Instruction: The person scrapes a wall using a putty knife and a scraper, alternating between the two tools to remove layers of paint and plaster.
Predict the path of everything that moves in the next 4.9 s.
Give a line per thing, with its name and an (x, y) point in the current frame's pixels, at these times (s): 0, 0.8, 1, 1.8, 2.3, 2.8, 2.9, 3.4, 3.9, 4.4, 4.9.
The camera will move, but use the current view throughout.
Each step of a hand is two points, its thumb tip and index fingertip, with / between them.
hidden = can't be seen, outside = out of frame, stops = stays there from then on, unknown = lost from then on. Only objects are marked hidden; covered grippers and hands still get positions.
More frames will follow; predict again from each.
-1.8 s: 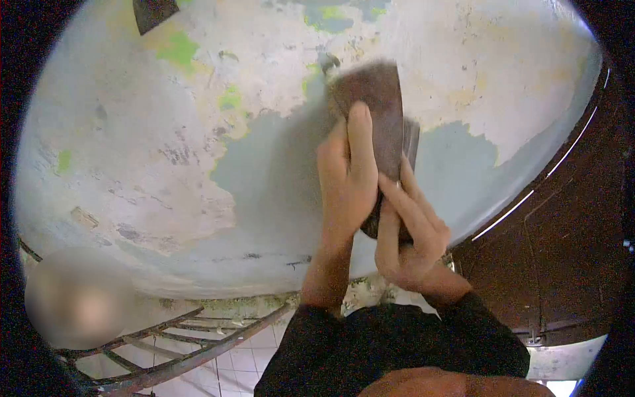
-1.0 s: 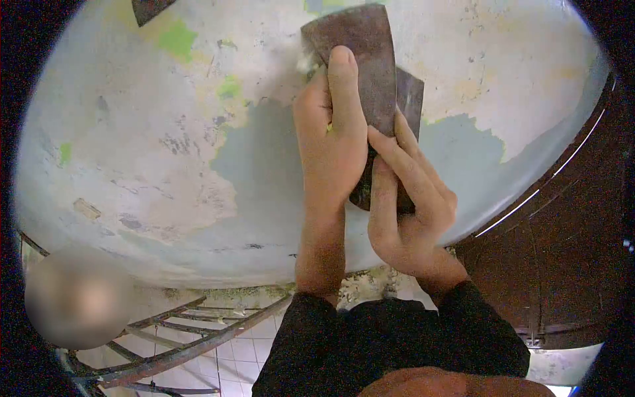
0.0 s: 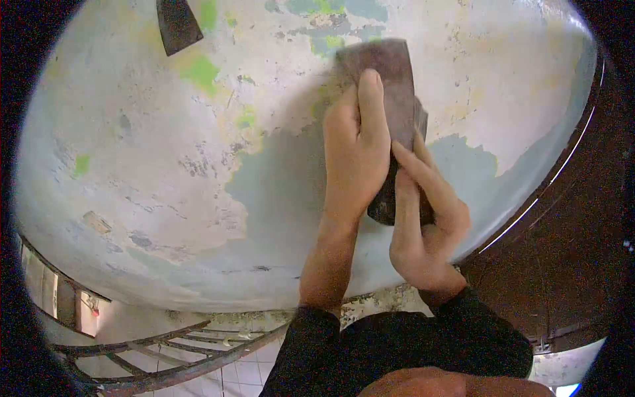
putty knife with wooden handle: (395, 124) (385, 120) (378, 124) (360, 128) (404, 132) (416, 103) (408, 145) (349, 251) (329, 287) (296, 297) (273, 297)
flat dark metal scraper: (404, 171) (392, 165) (386, 170) (360, 181) (398, 182) (418, 148) (411, 183) (349, 285) (347, 313) (308, 330) (260, 343)
left hand: (371, 75)/(377, 110) (358, 66)/(365, 101) (347, 71)/(364, 105) (334, 65)/(336, 108) (396, 71)/(389, 110) (409, 48)/(397, 85) (399, 92)/(389, 116) (339, 245)/(336, 258) (333, 283)/(329, 286) (303, 303)/(300, 304) (265, 330)/(261, 328)
right hand: (410, 173)/(401, 144) (402, 170)/(389, 141) (396, 175)/(382, 147) (372, 183)/(364, 153) (424, 174)/(417, 146) (431, 151)/(423, 124) (420, 186)/(414, 159) (365, 274)/(373, 267) (345, 307)/(350, 296) (300, 318)/(306, 306) (266, 301)/(274, 308)

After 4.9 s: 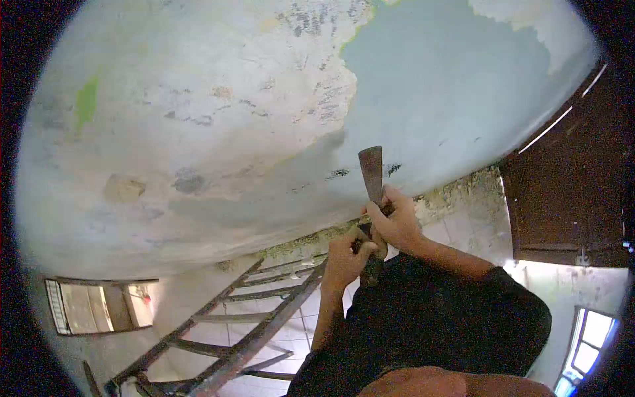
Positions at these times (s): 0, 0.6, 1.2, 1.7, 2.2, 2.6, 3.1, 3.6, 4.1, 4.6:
putty knife with wooden handle: (376, 198) (328, 188) (316, 188) (320, 189) (319, 180) (328, 177) (324, 181) (354, 165) (328, 182) (372, 149)
flat dark metal scraper: (370, 260) (332, 254) (298, 263) (308, 265) (306, 254) (313, 249) (309, 252) (330, 234) (315, 249) (342, 224)
left hand: (375, 241)/(366, 242) (335, 223)/(319, 229) (314, 224)/(294, 232) (316, 219)/(305, 226) (308, 210)/(305, 207) (321, 205)/(311, 214) (317, 212)/(307, 219) (344, 194)/(333, 201) (322, 211)/(315, 215) (361, 180)/(348, 186)
right hand: (369, 205)/(381, 212) (349, 164)/(346, 175) (337, 155)/(321, 169) (337, 152)/(332, 184) (342, 147)/(330, 177) (351, 142)/(340, 170) (345, 147)/(334, 166) (378, 134)/(364, 149) (349, 144)/(336, 171) (399, 115)/(380, 132)

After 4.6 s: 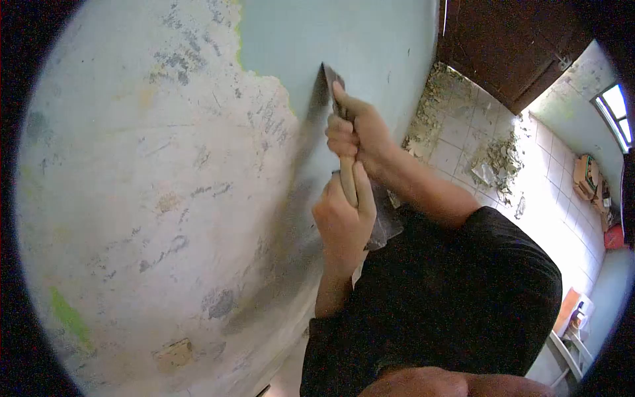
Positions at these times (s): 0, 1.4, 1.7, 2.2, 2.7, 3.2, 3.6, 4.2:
putty knife with wooden handle: (343, 131) (330, 182) (331, 181) (340, 192) (323, 186) (325, 182) (339, 163) (320, 170)
flat dark metal scraper: (380, 218) (385, 258) (380, 255) (390, 263) (376, 265) (378, 259) (395, 252) (384, 258)
left hand: (361, 166)/(353, 183) (350, 216)/(342, 212) (350, 213)/(347, 223) (362, 219)/(360, 229) (345, 219)/(343, 235) (345, 214)/(343, 226) (365, 200)/(357, 210) (346, 211)/(334, 197)
right hand: (338, 81)/(336, 110) (313, 127)/(322, 160) (316, 127)/(331, 166) (322, 142)/(327, 169) (311, 131)/(318, 163) (307, 122)/(317, 158) (326, 95)/(331, 128) (303, 110)/(326, 171)

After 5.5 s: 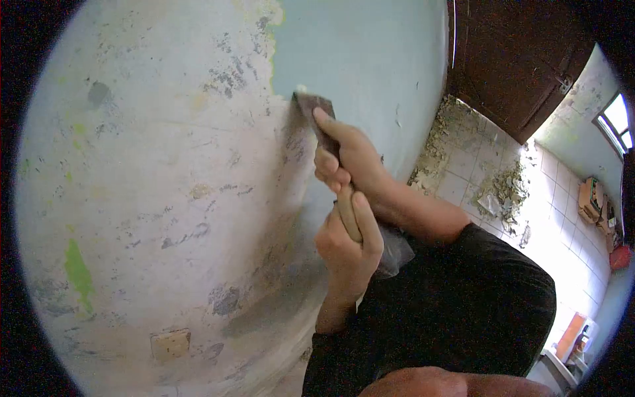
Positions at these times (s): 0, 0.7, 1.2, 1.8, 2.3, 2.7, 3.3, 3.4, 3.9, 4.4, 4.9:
putty knife with wooden handle: (335, 164) (337, 169) (328, 177) (322, 125) (338, 160) (336, 131) (332, 133) (334, 129) (330, 103) (318, 118) (330, 124)
flat dark metal scraper: (390, 250) (398, 247) (397, 250) (396, 231) (405, 237) (402, 226) (404, 224) (406, 230) (398, 209) (397, 220) (413, 222)
left hand: (360, 195)/(349, 187) (363, 198)/(350, 185) (354, 202)/(344, 191) (354, 162)/(344, 159) (363, 182)/(354, 178) (363, 164)/(358, 163) (362, 167)/(348, 154) (366, 163)/(351, 152) (354, 139)/(352, 139) (348, 156)/(337, 147) (368, 151)/(346, 136)
right hand: (322, 108)/(335, 154) (318, 114)/(326, 157) (305, 114)/(317, 160) (302, 69)/(317, 117) (314, 104)/(332, 143) (316, 79)/(335, 121) (309, 82)/(312, 111) (312, 76)/(323, 113) (310, 58)/(320, 95) (292, 57)/(299, 94) (298, 67)/(303, 104)

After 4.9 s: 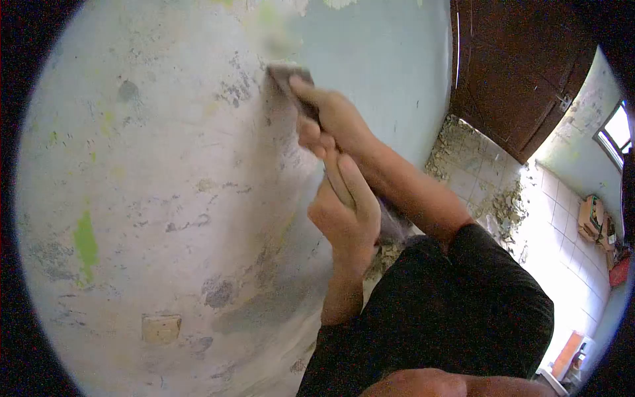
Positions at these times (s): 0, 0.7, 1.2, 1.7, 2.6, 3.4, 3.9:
putty knife with wooden handle: (319, 132) (311, 89) (330, 132) (326, 108) (332, 129) (329, 101) (331, 85)
flat dark metal scraper: (389, 220) (377, 196) (396, 220) (398, 208) (402, 219) (397, 203) (398, 182)
left hand: (349, 155)/(334, 144) (336, 129)/(326, 126) (358, 153)/(351, 147) (354, 132)/(357, 144) (360, 150)/(355, 153) (358, 127)/(349, 136) (360, 103)/(358, 124)
right hand: (296, 83)/(299, 115) (293, 52)/(299, 87) (311, 83)/(311, 106) (304, 61)/(308, 89) (311, 79)/(312, 109) (308, 58)/(309, 79) (313, 39)/(309, 61)

